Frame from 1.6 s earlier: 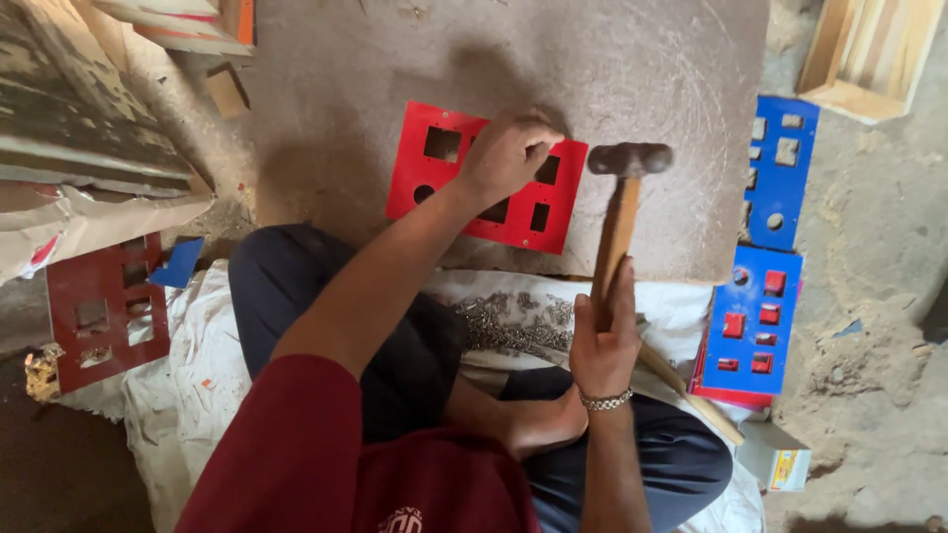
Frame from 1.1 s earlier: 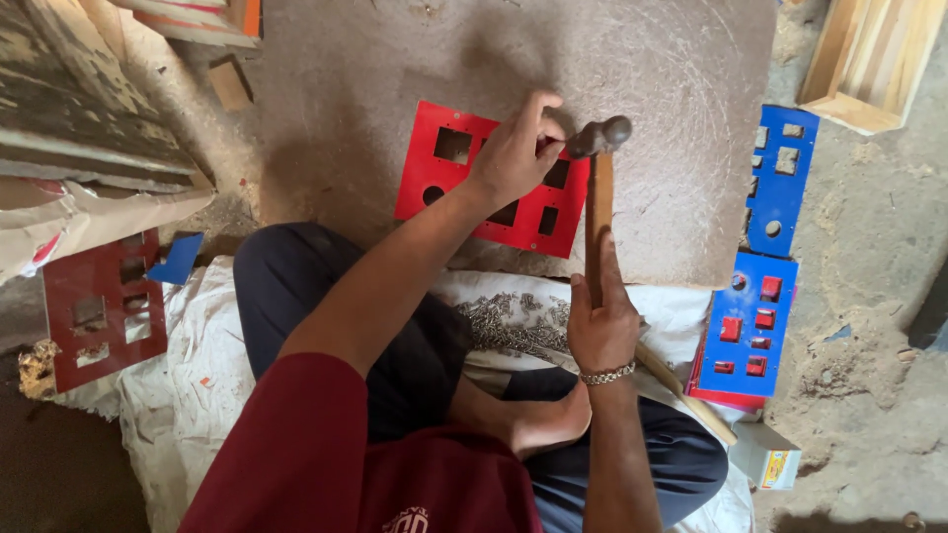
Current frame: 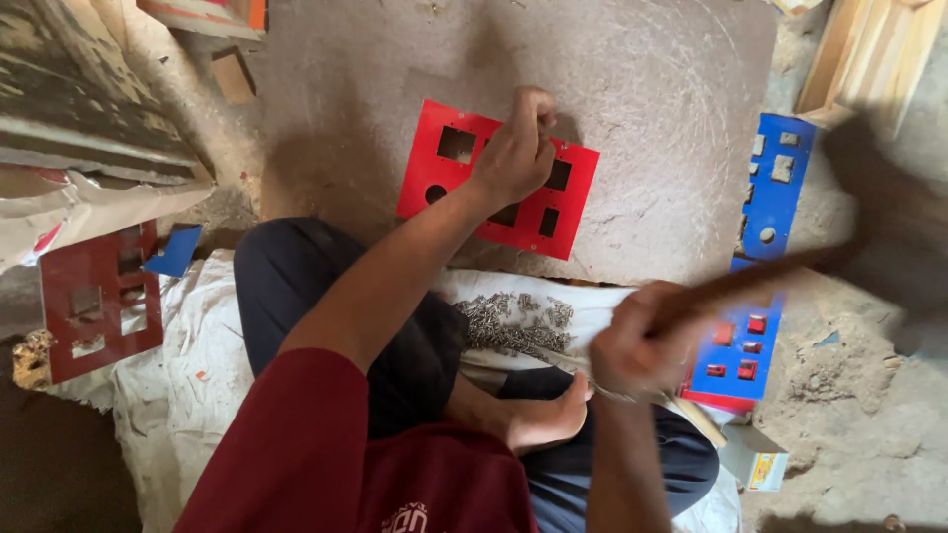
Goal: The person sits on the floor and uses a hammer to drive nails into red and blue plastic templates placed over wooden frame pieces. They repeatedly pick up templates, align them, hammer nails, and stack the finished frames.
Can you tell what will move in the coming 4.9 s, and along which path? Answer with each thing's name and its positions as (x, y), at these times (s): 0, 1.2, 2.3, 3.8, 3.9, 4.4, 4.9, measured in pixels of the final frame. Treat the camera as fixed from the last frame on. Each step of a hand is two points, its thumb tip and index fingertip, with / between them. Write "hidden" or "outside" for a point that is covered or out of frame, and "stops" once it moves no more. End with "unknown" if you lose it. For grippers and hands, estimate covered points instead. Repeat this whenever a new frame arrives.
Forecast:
ball-peen hammer with wooden handle: (792, 261) (652, 296) (634, 295) (486, 173) (480, 164) (483, 163) (722, 247)
left hand: (540, 136)/(545, 104) (495, 343)/(511, 325) (497, 274)/(501, 269) (444, 121)/(427, 72) (443, 122)/(424, 70) (445, 120)/(422, 71) (435, 116)/(424, 85)
right hand: (640, 291)/(712, 286) (607, 330)/(645, 308) (597, 328)/(631, 305) (480, 252)/(502, 201) (478, 244)/(497, 194) (485, 242)/(498, 190) (570, 248)/(652, 243)

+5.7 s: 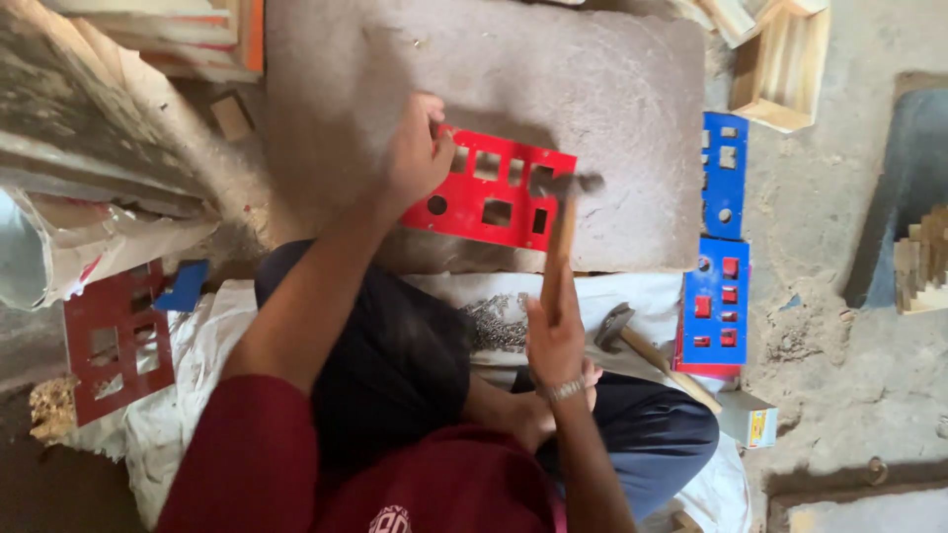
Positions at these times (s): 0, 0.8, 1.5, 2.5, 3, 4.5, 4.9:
ball-peen hammer with wooden handle: (561, 238) (600, 298) (588, 305) (615, 300) (596, 292) (568, 291) (582, 290)
wooden frame with red cut-out panel: (489, 190) (519, 190) (504, 211) (515, 190) (516, 194) (480, 206) (480, 206)
left hand: (450, 144)/(441, 108) (502, 221)/(457, 157) (462, 179)/(429, 155) (472, 218)/(434, 165) (513, 218)/(506, 150) (484, 331)/(480, 325) (494, 344)/(491, 335)
right hand: (531, 297)/(569, 256) (571, 332)/(605, 307) (568, 337)/(598, 305) (567, 361)/(617, 325) (557, 354)/(601, 318) (545, 328)/(574, 297) (559, 327)/(587, 299)

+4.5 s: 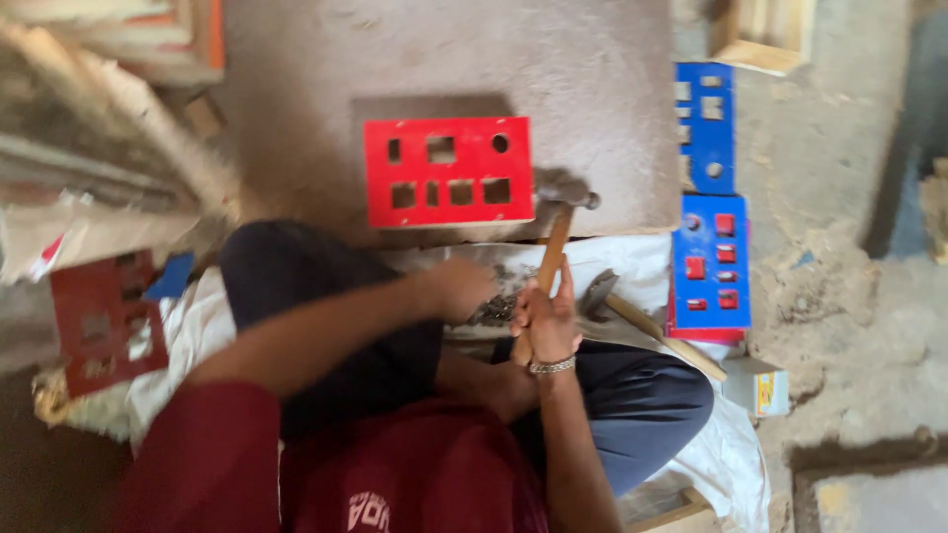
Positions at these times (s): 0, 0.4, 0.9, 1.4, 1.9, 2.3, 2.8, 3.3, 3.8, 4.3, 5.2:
ball-peen hammer with wooden handle: (554, 249) (568, 247) (562, 245) (568, 250) (569, 240) (567, 236) (568, 187) (546, 151) (539, 150) (545, 143) (546, 161)
left hand: (476, 297)/(473, 292) (490, 310)/(488, 302) (503, 313)/(507, 306) (498, 208)/(500, 201) (510, 120)/(515, 109) (508, 122)/(515, 114) (507, 125)/(514, 118) (505, 122)/(492, 83) (505, 120)/(488, 80) (503, 123)/(485, 74) (488, 124)/(482, 88)
right hand: (532, 287)/(563, 255) (546, 285)/(577, 257) (539, 290)/(570, 259) (545, 289)/(574, 259) (546, 283)/(575, 253) (554, 275)/(574, 247) (548, 250)/(578, 209) (537, 219)/(554, 173) (540, 219)/(553, 169) (542, 212)/(555, 165) (540, 228)/(556, 183)

